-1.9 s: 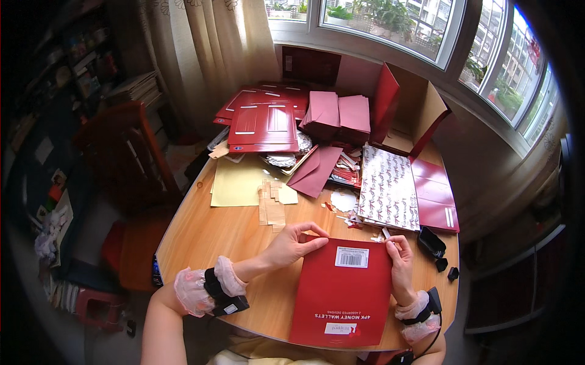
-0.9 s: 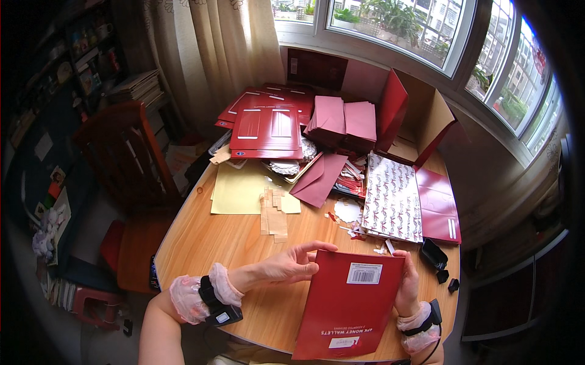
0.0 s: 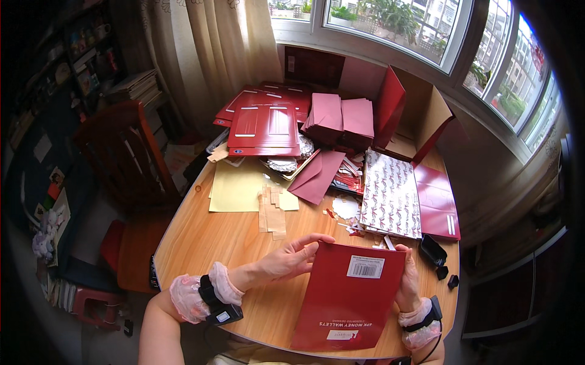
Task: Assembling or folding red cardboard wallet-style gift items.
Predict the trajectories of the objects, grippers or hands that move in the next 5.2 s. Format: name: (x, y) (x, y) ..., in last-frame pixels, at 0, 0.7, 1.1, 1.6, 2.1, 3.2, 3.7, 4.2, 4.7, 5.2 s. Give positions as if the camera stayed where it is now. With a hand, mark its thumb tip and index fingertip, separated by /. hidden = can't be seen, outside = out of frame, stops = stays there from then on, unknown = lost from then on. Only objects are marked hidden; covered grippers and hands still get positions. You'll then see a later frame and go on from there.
left hand: (316, 245)/(334, 242) (317, 242)/(326, 240) (318, 244)/(326, 243) (227, 178)/(226, 178) (213, 180)/(213, 180) (216, 183)/(217, 181) (211, 180)/(211, 180) (221, 184)/(220, 187) (351, 255)/(351, 255) (342, 259)/(340, 261)
right hand: (411, 249)/(395, 247) (406, 246)/(400, 247) (404, 246)/(399, 250) (403, 246)/(398, 249) (399, 249)/(395, 253) (399, 250)/(395, 254) unknown

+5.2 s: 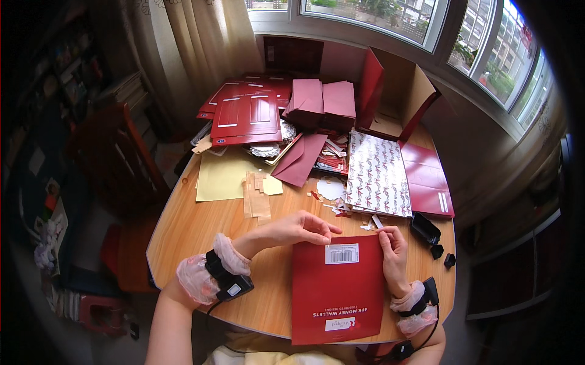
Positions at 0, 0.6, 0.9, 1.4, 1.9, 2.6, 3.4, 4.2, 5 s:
left hand: (328, 242)/(326, 245) (331, 255)/(331, 256) (336, 259)/(336, 260) stops
right hand: (382, 233)/(378, 233) (362, 258)/(361, 249) (355, 268)/(348, 262) (358, 268)/(352, 264) (356, 269)/(350, 265) (353, 271)/(348, 267) stops

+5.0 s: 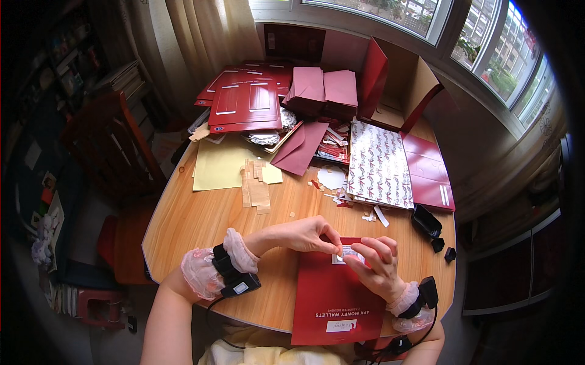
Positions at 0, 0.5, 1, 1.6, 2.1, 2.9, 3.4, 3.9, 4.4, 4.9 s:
left hand: (338, 253)/(338, 254) (341, 250)/(340, 253) (337, 253)/(336, 255) (336, 246)/(346, 228) (343, 244)/(349, 236) (341, 244)/(346, 237) (343, 244)/(346, 238) (341, 244)/(345, 237) stops
right hand: (353, 262)/(350, 257) (354, 262)/(351, 258) (353, 264)/(349, 258) (370, 235)/(376, 231) (358, 233)/(361, 230) stops

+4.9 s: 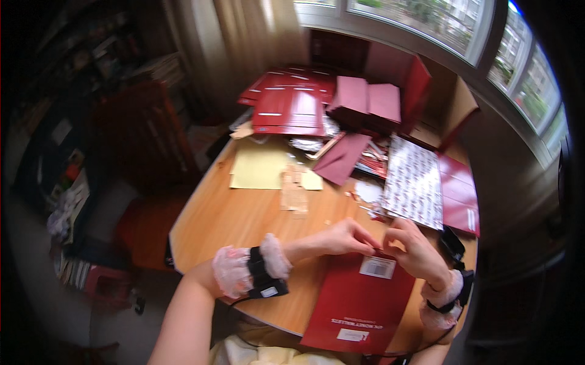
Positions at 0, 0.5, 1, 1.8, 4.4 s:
right hand: (387, 250)/(389, 248) (392, 257)/(392, 251) (396, 264)/(396, 261) (387, 253)/(391, 248) (384, 257)/(386, 246)

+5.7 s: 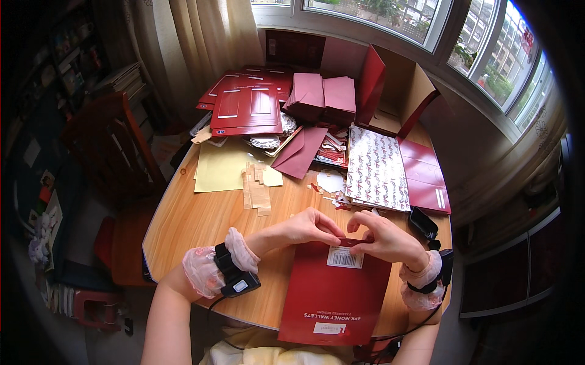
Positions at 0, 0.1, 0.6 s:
left hand: (337, 243)/(342, 237) (337, 244)/(341, 239) (338, 235)/(339, 225)
right hand: (352, 251)/(351, 228) (352, 253)/(350, 224) (359, 233)/(355, 227)

